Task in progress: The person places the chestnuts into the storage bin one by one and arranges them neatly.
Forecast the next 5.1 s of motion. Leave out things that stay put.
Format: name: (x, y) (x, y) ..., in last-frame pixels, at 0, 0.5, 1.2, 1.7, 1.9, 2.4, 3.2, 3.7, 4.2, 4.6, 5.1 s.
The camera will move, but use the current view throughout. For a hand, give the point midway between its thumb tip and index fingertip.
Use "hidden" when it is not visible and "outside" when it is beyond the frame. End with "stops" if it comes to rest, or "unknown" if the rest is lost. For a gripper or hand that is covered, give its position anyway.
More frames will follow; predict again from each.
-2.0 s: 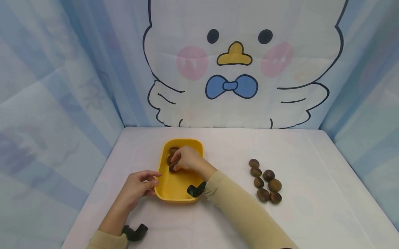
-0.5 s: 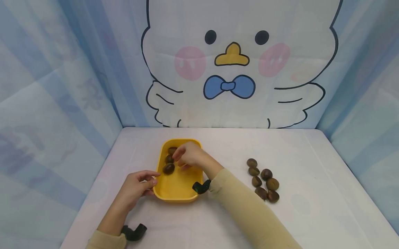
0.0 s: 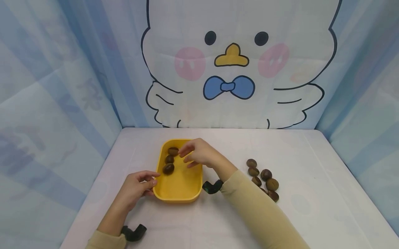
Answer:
brown chestnut: (251, 163) (251, 163) (251, 163) (251, 163) (251, 163) (251, 163) (251, 163) (251, 162) (251, 162) (252, 159) (248, 153)
right hand: (183, 157) (194, 156) (216, 156) (232, 155) (237, 155) (247, 153) (250, 157) (249, 160) (249, 160) (250, 157) (247, 153)

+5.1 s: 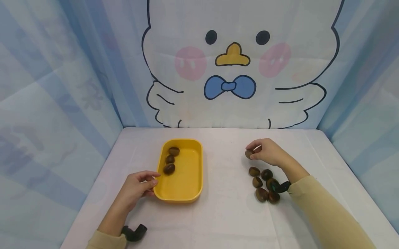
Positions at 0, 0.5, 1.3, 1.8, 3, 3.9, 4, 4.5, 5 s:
brown chestnut: (249, 154) (242, 154) (225, 155) (213, 158) (184, 157) (171, 162) (170, 164) (171, 171) (172, 176)
right hand: (248, 153) (241, 153) (224, 155) (212, 156) (184, 156) (171, 162) (171, 163) (172, 171) (172, 175)

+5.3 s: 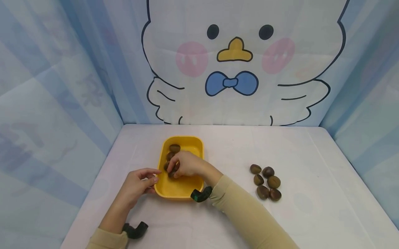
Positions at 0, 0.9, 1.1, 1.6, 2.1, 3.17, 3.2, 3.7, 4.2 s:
right hand: (173, 174) (171, 182) (171, 180) (173, 174) (182, 165) (223, 158) (224, 158) (246, 159) (258, 161)

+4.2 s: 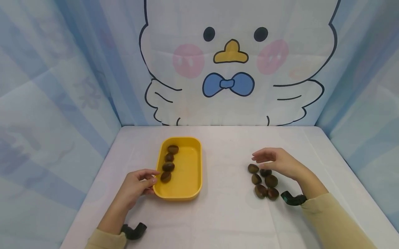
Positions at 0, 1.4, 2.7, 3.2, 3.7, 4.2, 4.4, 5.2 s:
dark brown chestnut: (266, 172) (264, 171) (259, 165) (250, 162) (234, 158) (214, 160) (207, 160) (180, 174)
right hand: (256, 160) (261, 168) (256, 164) (249, 161) (233, 158) (214, 158) (207, 159) (180, 174)

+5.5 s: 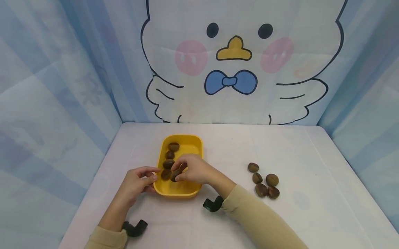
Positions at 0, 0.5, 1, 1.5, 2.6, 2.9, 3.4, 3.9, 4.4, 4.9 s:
dark brown chestnut: (176, 176) (173, 180) (169, 189) (169, 187) (165, 187) stops
right hand: (175, 175) (172, 181) (172, 185) (173, 185) (174, 186) (174, 183) (180, 178) (197, 171) (218, 168) (235, 164)

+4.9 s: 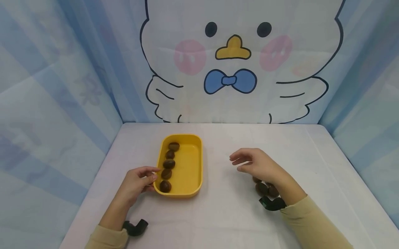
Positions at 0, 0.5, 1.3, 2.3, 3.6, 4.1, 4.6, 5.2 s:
brown chestnut: (253, 166) (253, 166) (253, 166) (253, 167) (244, 158) (227, 152) (210, 149) (194, 144)
right hand: (234, 163) (248, 162) (253, 162) (251, 164) (243, 158) (227, 153) (210, 149) (195, 145)

